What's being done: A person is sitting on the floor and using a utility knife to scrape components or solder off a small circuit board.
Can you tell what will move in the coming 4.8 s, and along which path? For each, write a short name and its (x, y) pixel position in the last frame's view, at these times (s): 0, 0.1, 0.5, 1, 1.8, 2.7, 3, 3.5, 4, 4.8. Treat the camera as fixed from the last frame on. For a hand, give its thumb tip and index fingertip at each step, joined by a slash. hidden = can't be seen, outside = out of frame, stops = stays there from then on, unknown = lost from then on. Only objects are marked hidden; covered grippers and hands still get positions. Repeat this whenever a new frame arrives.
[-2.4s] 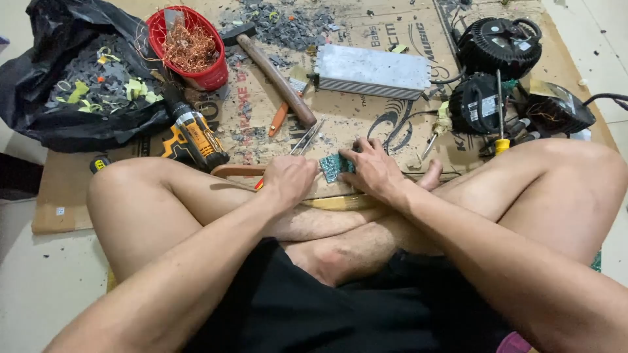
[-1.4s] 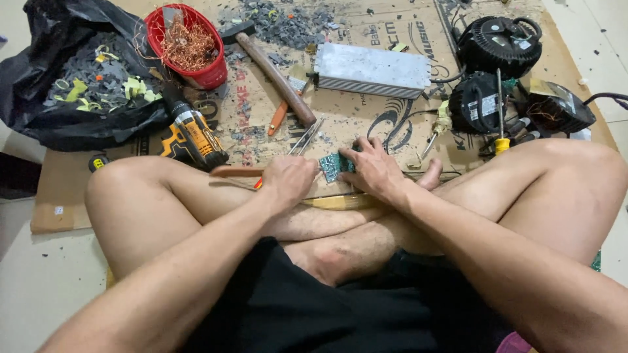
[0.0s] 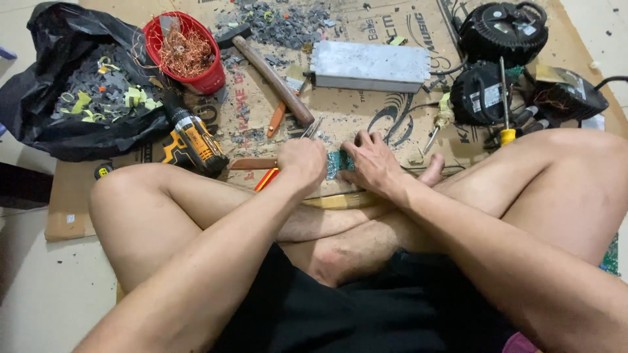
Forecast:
knife with brown wooden handle: (273, 164) (269, 172) (296, 145) (273, 165) (268, 175) (282, 154) (254, 171) (269, 180) (271, 183) (281, 188)
left hand: (315, 157)/(308, 158) (310, 157)/(306, 163) (329, 154)/(324, 152) (315, 159)/(316, 165) (317, 156)/(309, 159) (325, 150)/(324, 157) (311, 151)/(300, 159) (318, 168)/(308, 166) (314, 166)/(311, 172) (318, 171)/(321, 177)
right hand: (342, 173)/(345, 150) (343, 173)/(348, 151) (341, 170)/(348, 148) (338, 173)/(351, 163) (338, 175)/(353, 166) (346, 170)/(354, 164) (343, 171)/(337, 149) (346, 163)/(335, 156) (348, 172)/(338, 169) (353, 163)/(359, 148)

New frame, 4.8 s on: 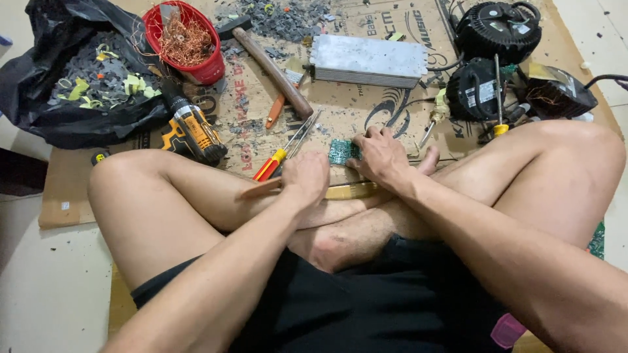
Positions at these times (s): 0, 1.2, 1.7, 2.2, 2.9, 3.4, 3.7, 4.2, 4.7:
small green circuit board: (344, 152) (344, 152) (358, 146) (344, 157) stops
knife with brown wooden handle: (279, 183) (281, 182) (268, 176) (282, 176) (279, 171) (281, 174) (284, 151) (273, 157) (273, 159)
left hand: (316, 166)/(318, 172) (319, 169)/(319, 174) (319, 156)/(311, 164) (331, 165)/(321, 165) (333, 156)/(322, 160) (330, 155)/(320, 160) (325, 149)/(322, 154) (321, 154)/(320, 160) (319, 155)/(317, 161)
right hand: (350, 158)/(356, 144) (349, 162)/(354, 144) (365, 143)/(371, 137) (354, 167)/(353, 152) (352, 170)/(357, 155) (352, 169)/(352, 154) (351, 172)/(351, 157) (351, 160)/(369, 141) (342, 164)/(354, 141)

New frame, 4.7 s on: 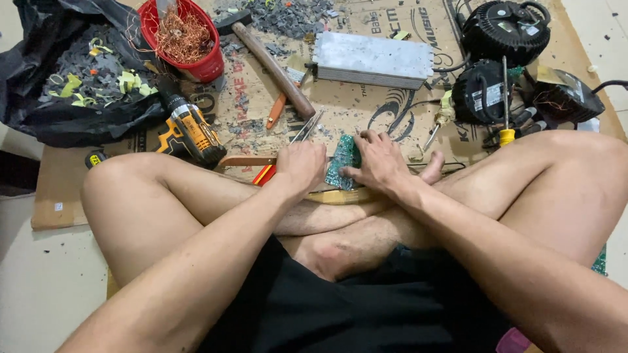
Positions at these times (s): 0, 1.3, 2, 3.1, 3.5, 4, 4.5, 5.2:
knife with brown wooden handle: (271, 161) (273, 174) (272, 175) (268, 177) (268, 177) (271, 172) (276, 160) (275, 182)
left hand: (318, 157)/(316, 163) (325, 173)/(321, 174) (318, 170)/(315, 171) (316, 171)/(318, 172) (315, 172)/(317, 173) (318, 172)/(320, 174) (320, 165)/(318, 170) (324, 168)/(321, 174)
right hand: (341, 167)/(354, 144) (350, 169)/(352, 144) (339, 164)/(342, 163) (344, 173)/(357, 151) (344, 187)/(340, 147) stops

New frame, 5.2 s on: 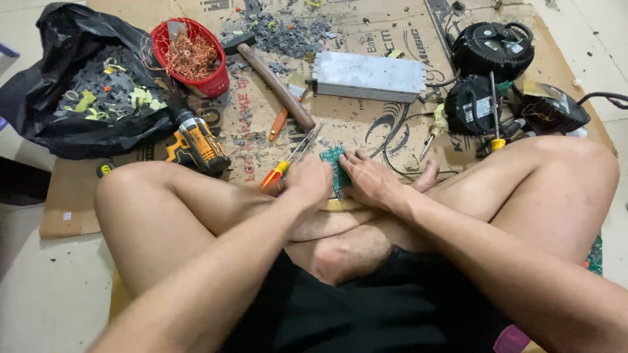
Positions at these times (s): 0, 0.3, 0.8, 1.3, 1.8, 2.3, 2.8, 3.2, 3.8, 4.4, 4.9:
knife with brown wooden handle: (278, 189) (283, 179) (273, 179) (272, 182) (274, 184) (269, 180) (281, 186) (276, 186) (287, 192) (276, 180) (267, 198)
left hand: (325, 176)/(323, 182) (321, 179)/(321, 181) (313, 176)/(315, 178) (311, 177)/(314, 182) (316, 181)/(318, 184) (317, 176)/(317, 179) (328, 169)/(323, 169) (327, 172)/(315, 168) (325, 181)/(324, 186) (318, 173)/(317, 178) (322, 176)/(312, 172)
right hand: (347, 195)/(343, 157) (345, 197)/(339, 159) (334, 184)/(335, 175) (334, 171)/(333, 170) (341, 167)/(336, 166) (351, 194)/(350, 154) (347, 197)/(344, 157) (349, 196)/(346, 158) (349, 196)/(344, 158) (348, 194)/(343, 157) (346, 171)/(363, 164)

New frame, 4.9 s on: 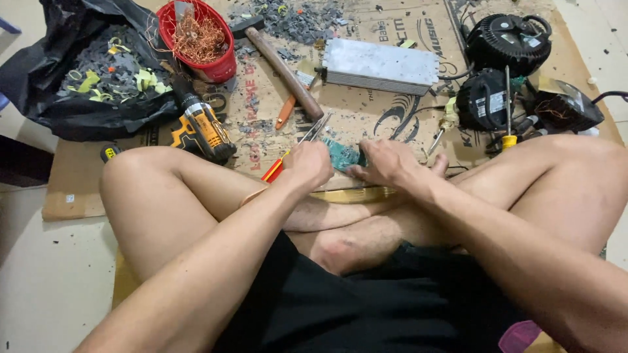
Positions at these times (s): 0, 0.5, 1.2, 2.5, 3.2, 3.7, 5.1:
left hand: (328, 168)/(318, 164) (329, 166)/(323, 166) (337, 161)/(331, 167) (316, 161)/(313, 166) (316, 165)/(316, 171) (312, 164)/(306, 162) (315, 167)/(310, 174)
right hand: (353, 164)/(370, 158) (348, 177)/(357, 157) (347, 177)/(356, 160) (349, 184)/(347, 157) stops

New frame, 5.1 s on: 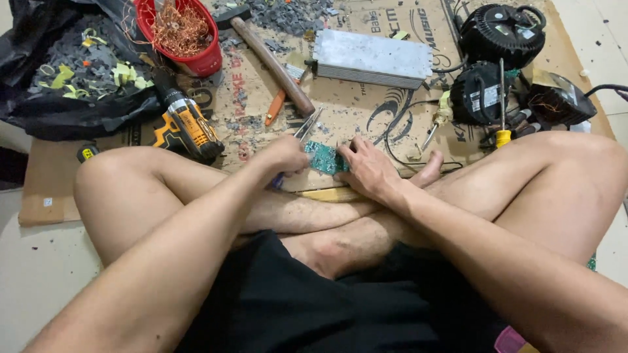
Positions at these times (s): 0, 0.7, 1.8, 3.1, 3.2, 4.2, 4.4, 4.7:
small green circuit board: (327, 159) (325, 159) (325, 161) (325, 161) (327, 160) (339, 170) (334, 174) (342, 157)
knife with brown wooden handle: hidden (246, 187) (262, 188) (249, 169) (260, 175) (256, 191) (255, 195) (269, 164)
left hand: (306, 165)/(301, 172) (306, 163)/(296, 166) (303, 156)/(297, 163) (301, 161)/(295, 159) (302, 162)/(298, 162) (312, 160)/(305, 166) (316, 161)/(314, 162) (315, 160)/(312, 159)
right hand: (338, 178)/(342, 151) (338, 178)/(340, 151) (338, 179)/(341, 154) (338, 177)/(341, 155) (338, 176)/(341, 155) (359, 161)/(367, 151) (355, 169)/(319, 146) (359, 169)/(357, 133)

